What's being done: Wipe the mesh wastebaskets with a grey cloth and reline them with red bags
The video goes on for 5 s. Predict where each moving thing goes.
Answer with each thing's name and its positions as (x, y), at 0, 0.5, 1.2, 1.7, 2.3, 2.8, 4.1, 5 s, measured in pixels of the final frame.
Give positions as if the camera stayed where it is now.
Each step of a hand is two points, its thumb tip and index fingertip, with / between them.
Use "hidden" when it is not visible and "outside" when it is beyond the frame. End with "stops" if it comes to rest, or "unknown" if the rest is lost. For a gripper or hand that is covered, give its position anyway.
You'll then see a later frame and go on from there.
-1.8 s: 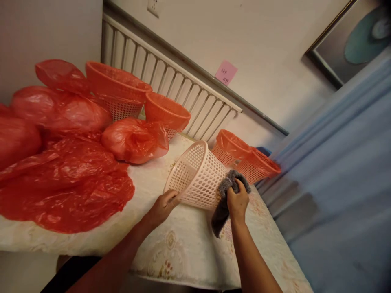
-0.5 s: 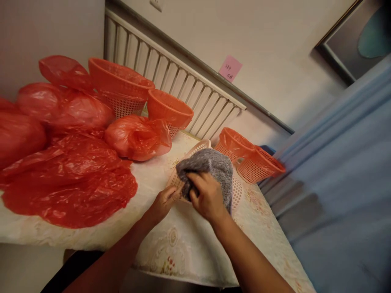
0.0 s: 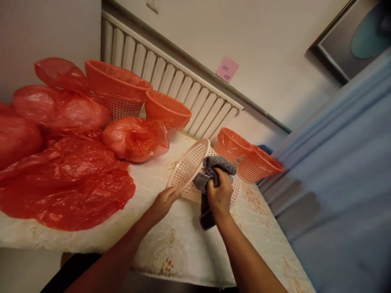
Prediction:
grey cloth: (213, 179) (224, 195) (205, 191) (223, 198) (211, 165) (190, 189) (210, 182) (210, 174)
right hand: (212, 181)/(211, 169) (224, 197)/(226, 186) (190, 203)/(188, 191) (218, 204)/(220, 195) (212, 168)/(210, 156) (191, 202)/(183, 193) (201, 191)/(201, 180) (199, 185)/(199, 174)

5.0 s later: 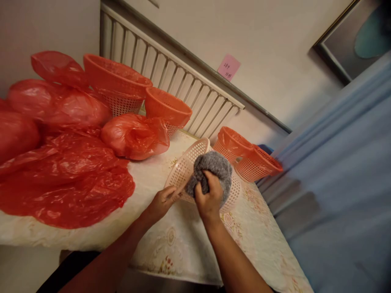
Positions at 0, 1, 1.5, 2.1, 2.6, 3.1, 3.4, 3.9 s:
pale pink mesh wastebasket: (202, 175) (199, 173) (199, 173) (200, 174) (208, 188) (213, 217) (240, 234) (254, 239)
grey cloth: (211, 173) (227, 194) (212, 196) (209, 194) (226, 222) (272, 230) (281, 237) (320, 242)
left hand: (181, 194)/(180, 199) (184, 199)/(184, 199) (183, 202)/(185, 200) (186, 209)/(187, 208) (203, 240)/(204, 228) (234, 287)/(244, 261) (220, 206)/(223, 187) (241, 215)/(234, 216)
right hand: (200, 183)/(200, 172) (233, 188)/(237, 182) (204, 206)/(204, 202) (201, 206)/(201, 200) (233, 224)/(235, 214) (267, 250)/(272, 228) (278, 256)/(274, 244) (311, 243)/(312, 228)

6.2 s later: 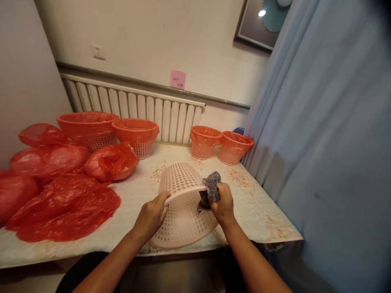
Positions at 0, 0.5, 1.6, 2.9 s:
pale pink mesh wastebasket: (184, 205) (179, 209) (180, 209) (178, 212)
grey cloth: (210, 190) (201, 228) (209, 220) (206, 232)
left hand: (163, 206)/(169, 197) (147, 215)/(150, 208) (154, 213)/(162, 198) (146, 217)/(153, 201)
right hand: (212, 194)/(212, 188) (213, 216)/(218, 213) (216, 213)/(221, 209) (213, 223)/(219, 218)

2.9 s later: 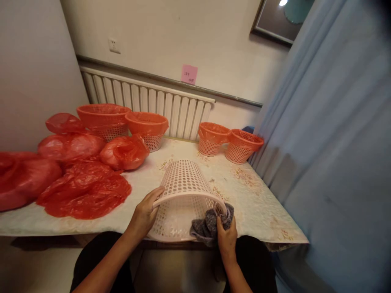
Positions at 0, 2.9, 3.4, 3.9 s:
pale pink mesh wastebasket: (185, 202) (213, 213) (209, 211) (208, 210)
grey cloth: (211, 224) (206, 187) (197, 186) (188, 184)
left hand: (156, 203)/(163, 190) (180, 206)/(184, 186) (178, 201)/(179, 184) (176, 201)/(178, 183)
right hand: (219, 216)/(224, 212) (196, 187)/(198, 183) unknown

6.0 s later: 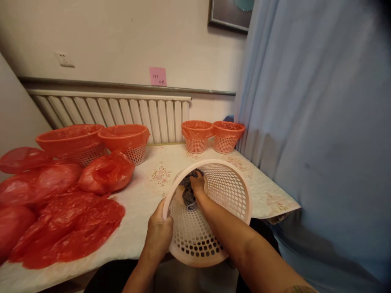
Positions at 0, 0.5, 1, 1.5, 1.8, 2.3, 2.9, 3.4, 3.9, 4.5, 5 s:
pale pink mesh wastebasket: (205, 210) (202, 207) (210, 209) (205, 215) (199, 214) (194, 226) (179, 205) (196, 224) (187, 203) (170, 207) (168, 210)
grey cloth: (191, 190) (184, 210) (193, 194) (206, 172) (219, 184) (182, 177) (205, 196) (189, 173) (213, 204) (204, 217) (209, 230)
left hand: (171, 215)/(173, 193) (171, 210)/(168, 191) (173, 207)/(179, 199) (171, 216)/(171, 193) (165, 219)/(162, 199) (166, 199)/(175, 183) (143, 204)/(145, 188) (165, 197)/(175, 184) (159, 207)/(164, 191) (173, 227)/(172, 218) (186, 199)/(187, 205)
right hand: (192, 178)/(192, 171) (185, 210)/(177, 207) unknown

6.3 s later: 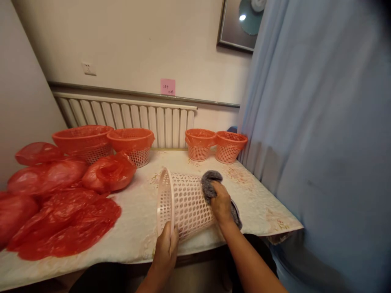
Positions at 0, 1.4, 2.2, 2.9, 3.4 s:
pale pink mesh wastebasket: (186, 204) (185, 208) (187, 196) (191, 194) (195, 194)
grey cloth: (213, 187) (217, 189) (189, 196) (214, 179) (203, 188)
left hand: (178, 227)/(180, 234) (188, 242)/(193, 234) (192, 219)/(195, 214) (194, 192)/(192, 190) (204, 217)/(206, 214)
right hand: (215, 196)/(207, 182) (220, 197)/(213, 183) (191, 204)/(183, 193) (217, 186)/(213, 173) (208, 193)/(200, 184)

